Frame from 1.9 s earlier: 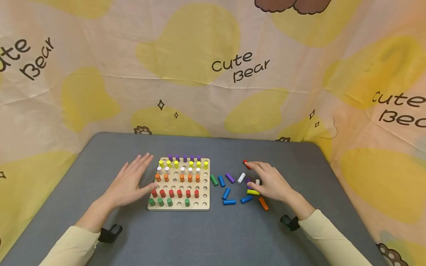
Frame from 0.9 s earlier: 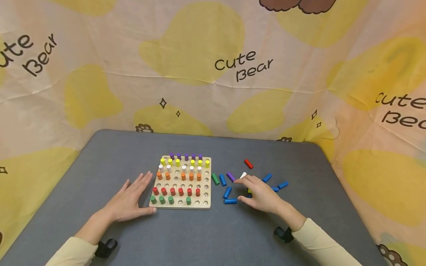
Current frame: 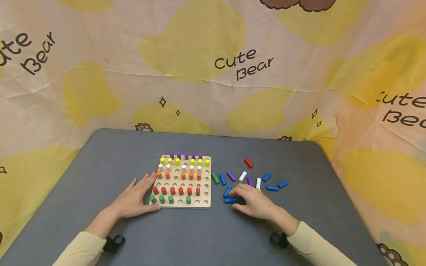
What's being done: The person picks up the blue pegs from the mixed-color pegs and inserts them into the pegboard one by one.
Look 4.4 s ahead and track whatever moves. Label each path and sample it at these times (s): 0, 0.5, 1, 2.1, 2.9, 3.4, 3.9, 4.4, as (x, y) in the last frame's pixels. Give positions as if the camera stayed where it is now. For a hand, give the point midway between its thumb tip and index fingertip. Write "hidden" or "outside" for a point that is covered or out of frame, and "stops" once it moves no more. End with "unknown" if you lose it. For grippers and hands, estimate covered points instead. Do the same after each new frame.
blue peg: (230, 200) (230, 200) (230, 201) (225, 196) (210, 180) (200, 174) (186, 175) (176, 174)
right hand: (228, 202) (226, 203) (226, 203) (220, 199) (205, 182) (194, 175) (180, 176) (170, 175)

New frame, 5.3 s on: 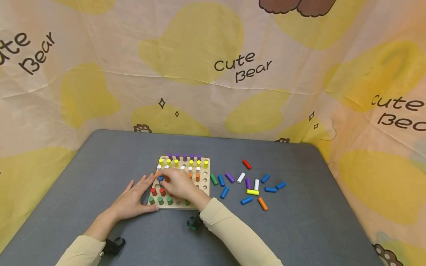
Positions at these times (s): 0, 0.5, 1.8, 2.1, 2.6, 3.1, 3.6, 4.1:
right hand: (155, 180) (152, 180) (151, 180) (152, 180) (154, 179) (163, 180) (179, 178) (200, 183)

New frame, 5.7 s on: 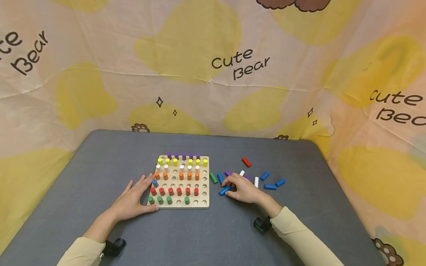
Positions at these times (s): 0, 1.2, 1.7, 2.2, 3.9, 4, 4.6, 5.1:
blue peg: (224, 191) (224, 188) (220, 183) (215, 179) (187, 170) (185, 170) (175, 174) (169, 177)
right hand: (221, 191) (221, 189) (217, 185) (211, 181) (184, 173) (182, 173) (171, 176) (164, 178)

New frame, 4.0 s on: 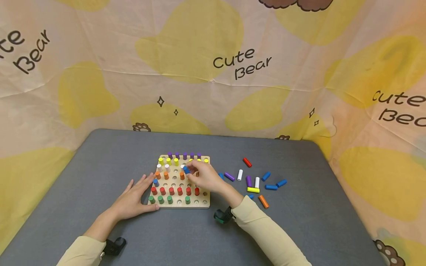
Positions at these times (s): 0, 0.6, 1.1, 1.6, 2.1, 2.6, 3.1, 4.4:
blue peg: (186, 170) (176, 174) (170, 176) (164, 178) (164, 180) stops
right hand: (183, 173) (172, 176) (164, 178) (160, 179) (160, 181) (160, 181) (161, 180) (202, 163)

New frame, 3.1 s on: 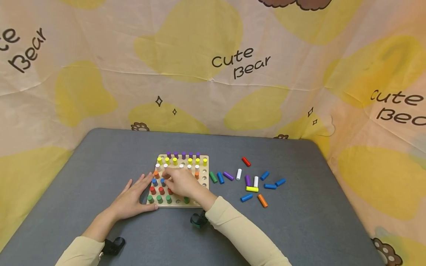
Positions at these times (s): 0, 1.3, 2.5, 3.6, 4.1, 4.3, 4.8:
right hand: (160, 180) (201, 163) (218, 177) (217, 179) (216, 178) (216, 178) (217, 171)

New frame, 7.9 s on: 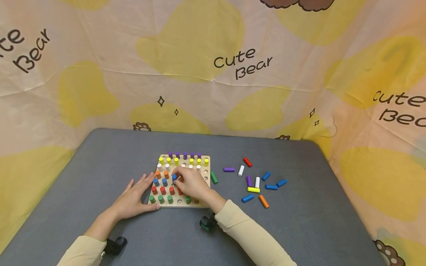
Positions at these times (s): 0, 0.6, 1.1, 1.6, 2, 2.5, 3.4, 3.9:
right hand: (171, 179) (169, 180) (169, 181) (169, 181) (176, 181) (194, 183) (224, 190) (235, 192)

